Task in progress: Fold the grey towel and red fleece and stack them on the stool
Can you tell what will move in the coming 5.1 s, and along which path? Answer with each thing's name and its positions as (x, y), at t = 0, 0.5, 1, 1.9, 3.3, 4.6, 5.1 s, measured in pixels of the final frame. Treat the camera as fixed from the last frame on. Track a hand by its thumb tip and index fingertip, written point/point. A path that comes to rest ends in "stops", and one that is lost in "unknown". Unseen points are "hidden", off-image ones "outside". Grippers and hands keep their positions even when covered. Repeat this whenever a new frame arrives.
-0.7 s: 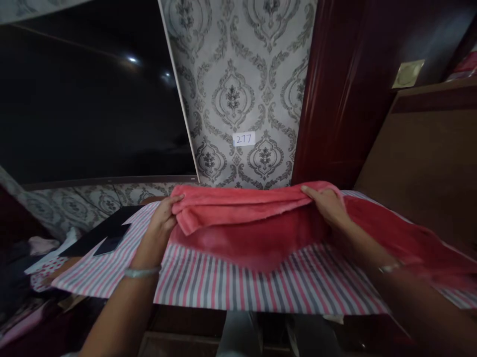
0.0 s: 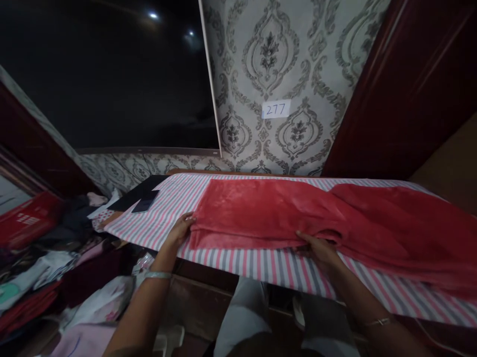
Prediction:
red fleece cloth: (332, 218) (323, 218) (324, 218) (324, 220) (322, 223) (321, 222) (317, 221)
left hand: (200, 217)/(194, 213) (199, 220)/(193, 227) (200, 232)/(193, 238) (198, 234)/(189, 238) (192, 228)/(187, 220) (190, 231)/(187, 229) (195, 206)/(192, 206)
right hand: (292, 232)/(297, 233) (294, 234)/(298, 234) (285, 242)/(289, 250) (284, 244)/(276, 241) (282, 245)/(270, 241) (279, 247)/(276, 251) (266, 238)/(260, 236)

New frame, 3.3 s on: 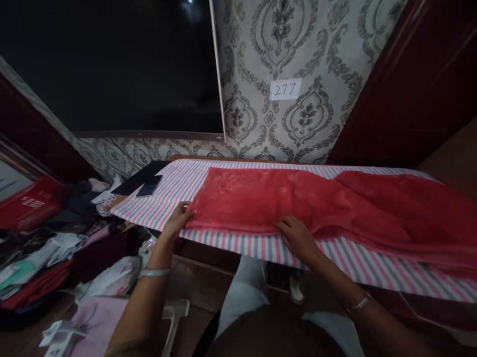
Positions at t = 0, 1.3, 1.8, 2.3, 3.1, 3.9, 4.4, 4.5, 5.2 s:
red fleece cloth: (328, 206) (326, 206) (321, 205) (321, 205) (310, 216) (308, 211) (286, 200) (289, 196) (297, 204)
left hand: (197, 211)/(192, 204) (195, 215)/(191, 213) (199, 190)/(195, 191) (210, 185)/(207, 176) (182, 177)/(179, 175) (166, 193)/(161, 199) (251, 225)/(256, 213) (273, 246)/(282, 227) (262, 234)/(277, 223)
right hand: (286, 228)/(274, 224) (283, 229)/(280, 233) (270, 221)/(264, 219) (269, 234)/(259, 224) (221, 237)/(213, 227) (260, 235)/(248, 228) (284, 239)/(272, 229) (309, 244)/(296, 233) (388, 248)/(369, 233)

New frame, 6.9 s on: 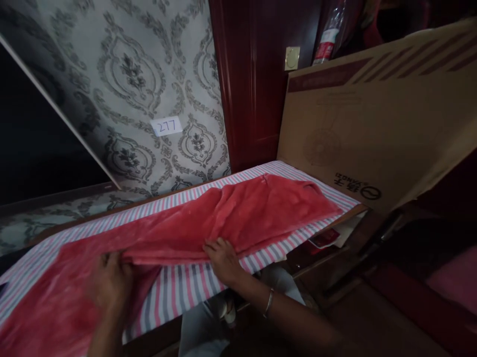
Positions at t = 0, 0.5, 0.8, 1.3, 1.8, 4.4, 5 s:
left hand: (125, 259)/(128, 252) (205, 255)/(210, 239) (202, 253)/(209, 245) (204, 252)/(209, 245) stops
right hand: (211, 254)/(201, 248) (213, 252)/(207, 248) (247, 236)/(241, 231) (330, 203)/(335, 197) (295, 206)/(293, 206) (290, 201)/(291, 196) (312, 197)/(307, 199)

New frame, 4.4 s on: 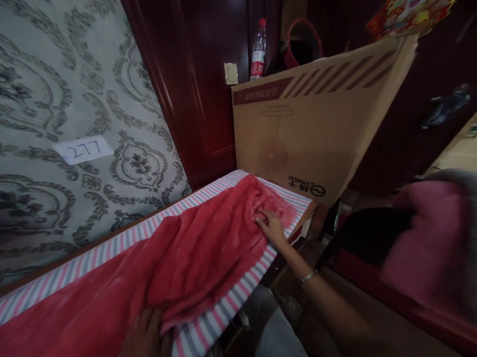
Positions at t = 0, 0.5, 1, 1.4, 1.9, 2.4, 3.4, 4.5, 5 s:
red fleece cloth: (142, 278) (141, 280) (136, 283) (136, 286) (138, 284) (138, 284) (139, 284) (134, 291) (139, 286)
left hand: (162, 322)/(166, 308) (163, 321)/(167, 308) (162, 322)/(167, 303) (162, 324)/(168, 306) (161, 324)/(167, 305) (161, 326)/(169, 303) (160, 326)/(169, 304) (161, 332)/(165, 310) (163, 330)/(168, 310)
right hand: (256, 216)/(256, 210) (275, 209)/(271, 211) (283, 208)/(282, 205) (287, 211)/(290, 215) (290, 209)/(293, 213) (282, 195)/(284, 197) (297, 206)/(298, 210) unknown

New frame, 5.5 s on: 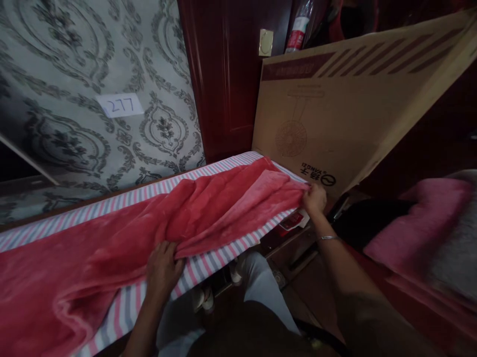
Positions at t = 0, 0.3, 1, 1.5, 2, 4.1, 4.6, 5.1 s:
red fleece cloth: (160, 223) (160, 221) (161, 220) (163, 215) (163, 216) (156, 227) (151, 230) (106, 234)
left hand: (179, 254)/(180, 244) (179, 253)/(181, 243) (176, 254)/(179, 245) (177, 251)/(178, 243) (176, 250)/(180, 243) (169, 262)/(182, 247) (158, 271)/(169, 249) (38, 263)/(44, 255)
right hand: (305, 193)/(305, 186) (303, 192)/(301, 185) (271, 181)/(271, 176) (305, 186)/(299, 187) (309, 195)/(309, 196) (310, 184)/(311, 184) (317, 163)/(323, 155) (309, 110)/(316, 92)

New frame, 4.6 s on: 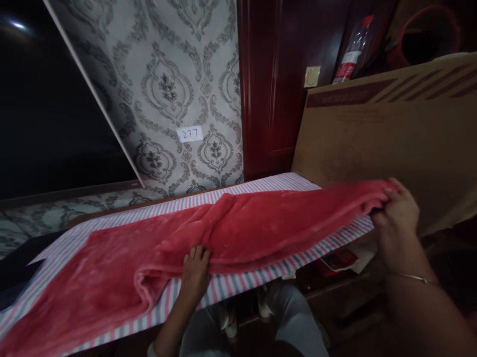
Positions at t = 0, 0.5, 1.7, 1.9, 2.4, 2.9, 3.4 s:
red fleece cloth: (201, 230) (182, 224) (166, 236) (170, 237) (174, 237) stops
left hand: (201, 268)/(210, 252) (138, 236)/(140, 231) (139, 272)/(144, 261) (132, 276)/(137, 262) (163, 265)/(165, 247) (235, 248)/(237, 246) (236, 249)/(239, 246)
right hand: (378, 191)/(387, 182) (366, 136)/(375, 119) (304, 222)/(308, 217) (305, 223)/(308, 219) (308, 224)/(309, 220) (310, 222)/(309, 222) (313, 225)/(313, 221)

